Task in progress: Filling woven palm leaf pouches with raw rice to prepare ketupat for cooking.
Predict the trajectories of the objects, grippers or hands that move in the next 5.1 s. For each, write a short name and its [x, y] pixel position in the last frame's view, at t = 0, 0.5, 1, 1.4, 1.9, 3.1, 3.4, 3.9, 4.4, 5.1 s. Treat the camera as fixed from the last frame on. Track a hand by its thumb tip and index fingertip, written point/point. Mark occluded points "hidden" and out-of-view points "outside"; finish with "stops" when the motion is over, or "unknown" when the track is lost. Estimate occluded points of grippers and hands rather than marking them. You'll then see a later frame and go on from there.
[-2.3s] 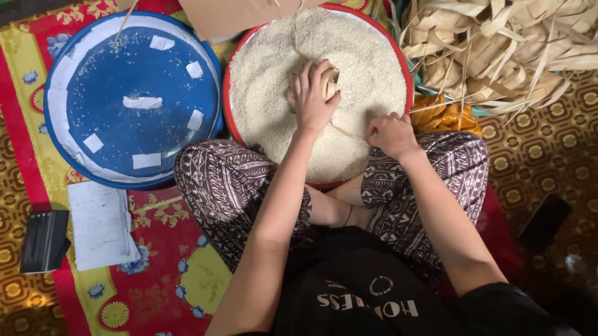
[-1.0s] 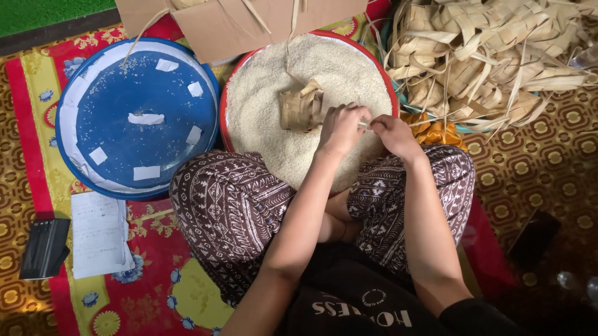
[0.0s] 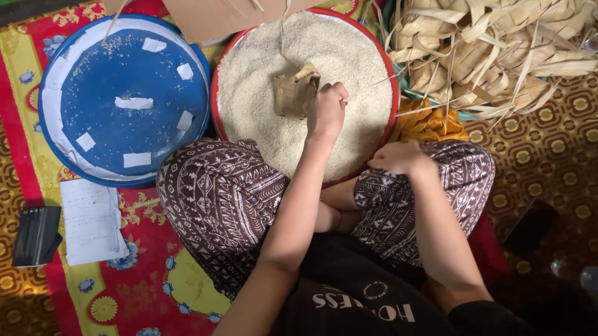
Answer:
left hand: [343, 100]/[345, 99] [341, 113]/[340, 106] [340, 117]/[343, 111] [338, 133]/[344, 136] [260, 171]/[258, 170] [328, 182]/[329, 173] [342, 181]/[343, 173] [352, 175]/[355, 161] [350, 178]/[353, 170] [346, 148]/[343, 135]
right hand: [368, 160]/[377, 164] [361, 170]/[370, 170] [362, 168]/[367, 164] [356, 176]/[364, 170] [362, 169]/[364, 163] [344, 159]/[352, 138] [353, 162]/[361, 146] [360, 158]/[366, 147] stops

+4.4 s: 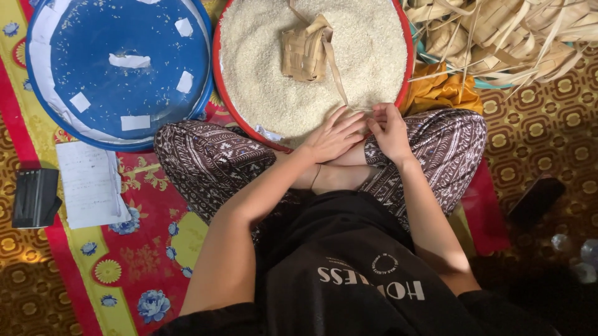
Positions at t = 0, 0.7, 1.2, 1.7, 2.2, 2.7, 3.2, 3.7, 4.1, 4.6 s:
woven palm leaf pouch: [305, 53] [305, 53] [306, 51] [317, 44] [314, 49] [315, 54] [315, 55] stops
left hand: [355, 142]/[359, 134] [353, 110]/[351, 96] [326, 48]/[315, 37] [342, 42]/[350, 37] [347, 57]/[340, 41] [334, 71]/[335, 48] [335, 74]/[337, 49] [335, 74]/[337, 49] [337, 73]/[339, 49] [342, 69]/[338, 48]
right hand: [368, 119]/[374, 108] [368, 121]/[375, 113] [349, 104]/[360, 88] [390, 55]/[374, 46] [364, 114]/[359, 101] [355, 110]/[355, 107] [346, 96]/[362, 68] [343, 96]/[360, 69] [373, 78]/[377, 76] [364, 90]/[377, 63]

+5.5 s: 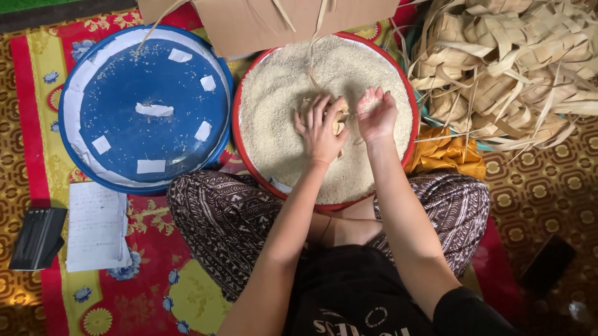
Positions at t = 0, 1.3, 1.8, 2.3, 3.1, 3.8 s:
right hand: [389, 91]/[381, 86] [386, 82]/[369, 87] [359, 98]/[352, 95] [384, 81]/[369, 84] [384, 95]/[374, 92] [357, 100]/[349, 98]

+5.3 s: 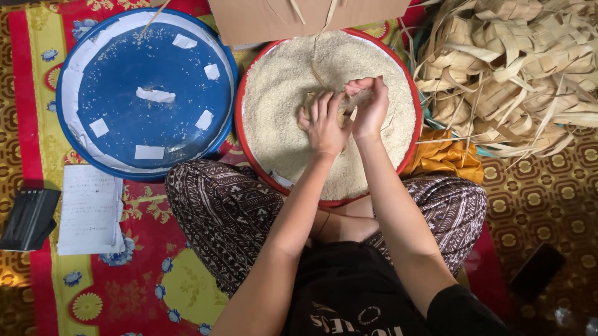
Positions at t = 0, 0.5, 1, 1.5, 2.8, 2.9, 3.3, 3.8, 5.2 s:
right hand: [384, 76]/[361, 82] [369, 97]/[363, 91] [382, 83]/[364, 84] [385, 95]/[371, 88] [389, 86]/[370, 86] [385, 81]/[362, 82] [371, 96]/[359, 90] [387, 81]/[369, 84] [365, 93]/[358, 91]

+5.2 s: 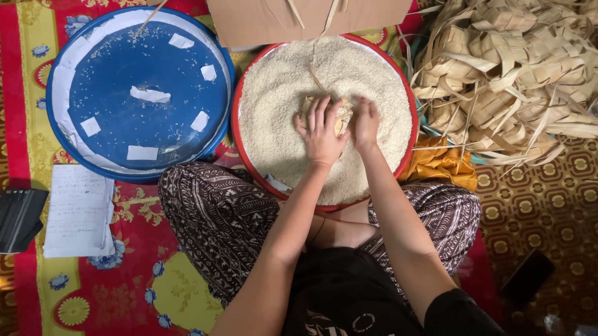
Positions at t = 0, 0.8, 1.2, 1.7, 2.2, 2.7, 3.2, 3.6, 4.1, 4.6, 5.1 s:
right hand: [361, 99]/[354, 97] [385, 88]/[367, 99] [378, 107]/[364, 101] [368, 83]/[346, 99] [378, 107]/[364, 101] [357, 88]/[345, 92] [379, 100]/[369, 95] [353, 92]/[340, 94] [374, 104]/[364, 100] [369, 89]/[355, 92] [380, 98]/[369, 93]

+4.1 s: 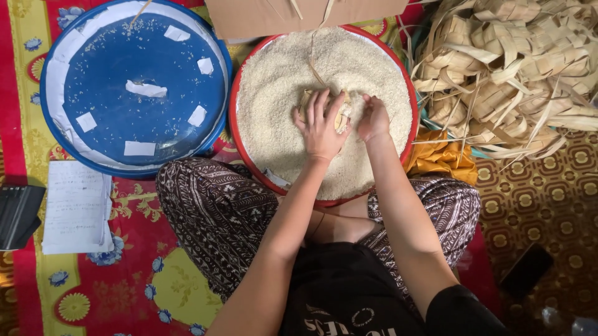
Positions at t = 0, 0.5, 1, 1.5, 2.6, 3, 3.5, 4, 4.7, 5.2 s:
right hand: [376, 96]/[366, 92] [371, 81]/[356, 85] [382, 90]/[370, 85] [367, 77]/[350, 75] [368, 98]/[366, 93] [360, 101]/[360, 97] [392, 89]/[382, 84] [375, 80]/[361, 82] [385, 88]/[365, 88] [361, 104]/[358, 102]

